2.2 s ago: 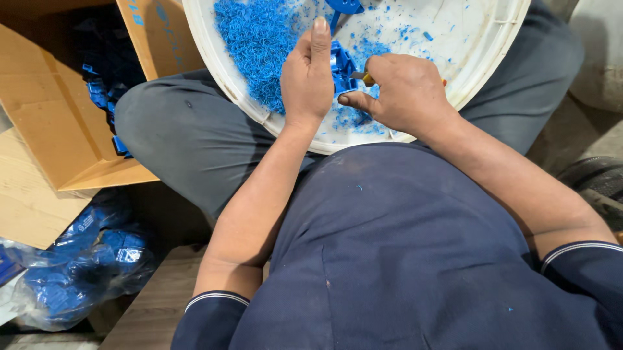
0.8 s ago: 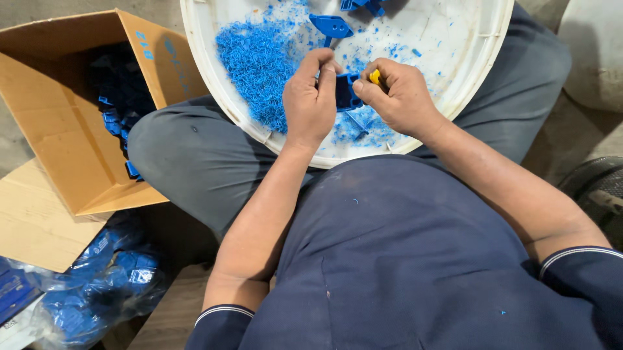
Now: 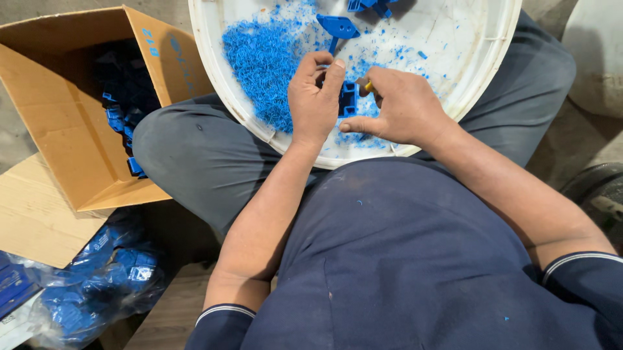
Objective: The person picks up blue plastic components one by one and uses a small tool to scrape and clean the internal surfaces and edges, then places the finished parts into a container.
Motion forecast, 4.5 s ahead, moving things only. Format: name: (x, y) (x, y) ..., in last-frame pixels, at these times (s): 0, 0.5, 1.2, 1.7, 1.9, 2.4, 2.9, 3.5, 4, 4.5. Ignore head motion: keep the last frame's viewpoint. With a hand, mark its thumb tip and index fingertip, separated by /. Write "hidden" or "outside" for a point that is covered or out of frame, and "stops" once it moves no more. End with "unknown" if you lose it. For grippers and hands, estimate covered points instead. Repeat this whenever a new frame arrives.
left hand: (340, 65)/(335, 66) (339, 64)/(334, 67) (328, 59)/(331, 62) (330, 65)/(341, 77) (332, 66)/(343, 75) (337, 62)/(346, 81) (336, 64)/(342, 84) (342, 61)/(347, 84) (329, 59)/(336, 85) (334, 60)/(339, 84)
right hand: (344, 132)/(368, 93) (339, 130)/(373, 107) (353, 101)/(366, 96) (345, 114)/(372, 88) (345, 115)/(373, 91) (344, 115)/(375, 103) (344, 119)/(376, 93) (346, 111)/(377, 99) (349, 113)/(369, 104) (344, 108)/(376, 90)

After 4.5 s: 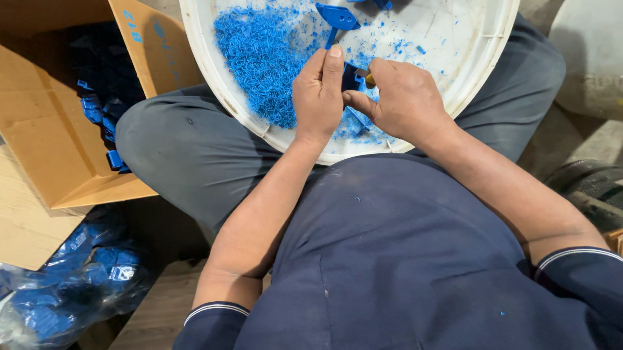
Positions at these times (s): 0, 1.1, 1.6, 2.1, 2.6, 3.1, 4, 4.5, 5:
yellow-handled scraping knife: (369, 80) (371, 86) (371, 90) (375, 79) (370, 82) (366, 86) (368, 86) (369, 87) (367, 94)
left hand: (335, 51)/(339, 76) (341, 81)/(339, 73) (343, 79)/(340, 72) (339, 57)/(345, 66) (340, 56)/(345, 71) (342, 54)/(347, 70) (342, 49)/(347, 65) (341, 48)/(347, 65) (337, 45)/(344, 62)
right hand: (344, 100)/(376, 82) (344, 104)/(370, 93) (345, 100)/(379, 104) (347, 109)/(372, 85) (343, 132)/(372, 85) (339, 127)/(371, 90) (341, 121)/(370, 91) (342, 120)/(375, 92) (338, 116)/(372, 97)

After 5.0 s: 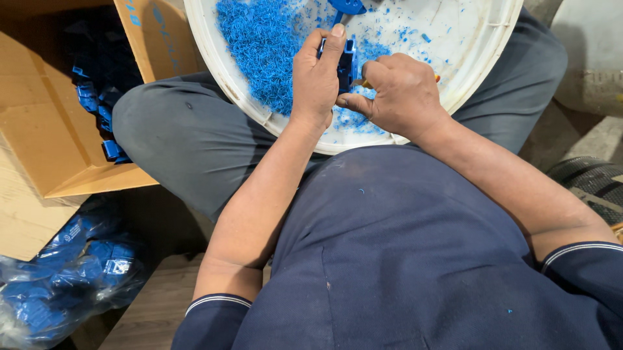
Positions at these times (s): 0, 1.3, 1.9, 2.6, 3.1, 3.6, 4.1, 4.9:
blue plastic housing component: (346, 65) (337, 60) (340, 66) (342, 67) (343, 68) (343, 67) (341, 71) (346, 80)
yellow-handled scraping knife: (367, 83) (365, 86) (370, 69) (371, 70) (371, 70) (365, 75) (372, 75) (374, 87)
left hand: (338, 31)/(344, 49) (309, 37)/(318, 40) (330, 35)/(330, 48) (335, 35)/(330, 52) (337, 34)/(332, 52) (343, 36)/(334, 54) (344, 34)/(333, 56) (355, 43)/(345, 62)
right hand: (338, 104)/(372, 86) (342, 90)/(371, 99) (341, 100)/(370, 74) (342, 99)/(370, 75) (343, 100)/(370, 75) (342, 97)/(365, 76) (343, 106)/(371, 74) (343, 113)/(379, 88)

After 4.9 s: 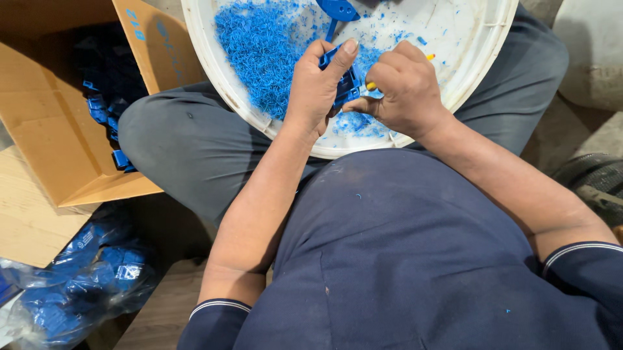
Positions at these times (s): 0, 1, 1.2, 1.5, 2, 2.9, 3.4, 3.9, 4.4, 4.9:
blue plastic housing component: (344, 80) (343, 80) (338, 80) (339, 87) (344, 79) (323, 80) stops
yellow-handled scraping knife: (372, 86) (374, 80) (404, 52) (373, 77) (384, 60) (350, 92) (353, 90) (355, 80) (349, 89) (363, 84)
left hand: (351, 42)/(342, 62) (341, 44)/(340, 61) (323, 43)/(331, 57) (321, 50)/(327, 59) (317, 55)/(339, 64) (308, 63)/(304, 68) (309, 58)/(304, 65) (311, 56)/(307, 63) stops
right hand: (342, 113)/(378, 86) (356, 94)/(362, 92) (385, 52)/(391, 70) (350, 108)/(355, 73) (362, 71)/(351, 63) (362, 106)/(349, 86) (366, 105)/(347, 85) (373, 97)/(357, 75) (367, 108)/(351, 82) (377, 101)/(363, 82)

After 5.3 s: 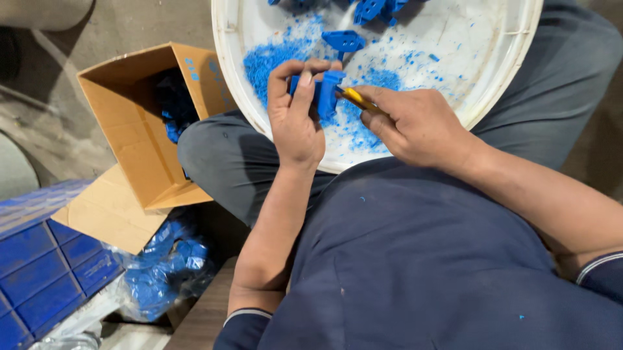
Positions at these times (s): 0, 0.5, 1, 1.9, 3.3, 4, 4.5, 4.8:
blue plastic housing component: (325, 93) (321, 93) (305, 88) (286, 88) (311, 89) (316, 94) (319, 96) (321, 98)
yellow-handled scraping knife: (357, 98) (355, 108) (373, 87) (384, 104) (460, 66) (390, 121) (393, 106) (378, 125)
blue T-shaped rod tool: (370, 132) (370, 132) (370, 132) (365, 114) (431, 68) (332, 118) (321, 118) (314, 124)
left hand: (306, 80)/(305, 68) (304, 78)/(302, 81) (284, 75)/(286, 79) (265, 83)/(279, 69) (294, 77)/(307, 63) (301, 76)/(317, 67) (306, 78)/(321, 69) (306, 78)/(321, 71)
right hand: (366, 116)/(351, 89) (366, 124)/(358, 107) (378, 107)/(376, 88) (379, 124)/(372, 110) (448, 79)/(440, 64) (370, 139)/(381, 117) (366, 116)/(371, 107) (363, 124)/(361, 113)

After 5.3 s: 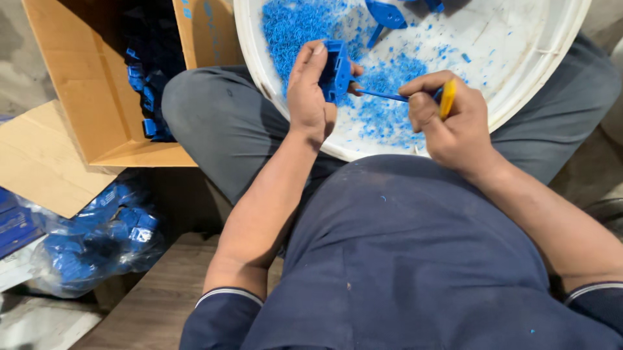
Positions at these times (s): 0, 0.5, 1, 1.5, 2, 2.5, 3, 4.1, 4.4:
blue plastic housing component: (335, 72) (341, 81) (343, 84) (331, 84) (360, 86) (351, 89) (337, 58) (344, 69) (348, 66)
yellow-handled scraping knife: (448, 99) (390, 129) (404, 104) (456, 74) (390, 68) (383, 67) (383, 95) (365, 100) (369, 93)
blue T-shaped rod tool: (394, 96) (371, 104) (375, 105) (453, 75) (516, 69) stops
left hand: (315, 49)/(329, 47) (329, 56)/(343, 55) (334, 60)/(341, 56) (312, 64)/(323, 57) (384, 88)/(364, 61) (340, 58)/(349, 65) (324, 35)/(322, 40) (336, 43)/(329, 49) (338, 38)/(332, 47)
right hand: (412, 95)/(405, 94) (386, 122)/(380, 109) (385, 111)/(382, 99) (444, 80)/(463, 54) (369, 83)/(368, 80) (363, 87)/(363, 73) (391, 110)/(375, 92) (376, 112)/(365, 98) (383, 112)/(371, 83)

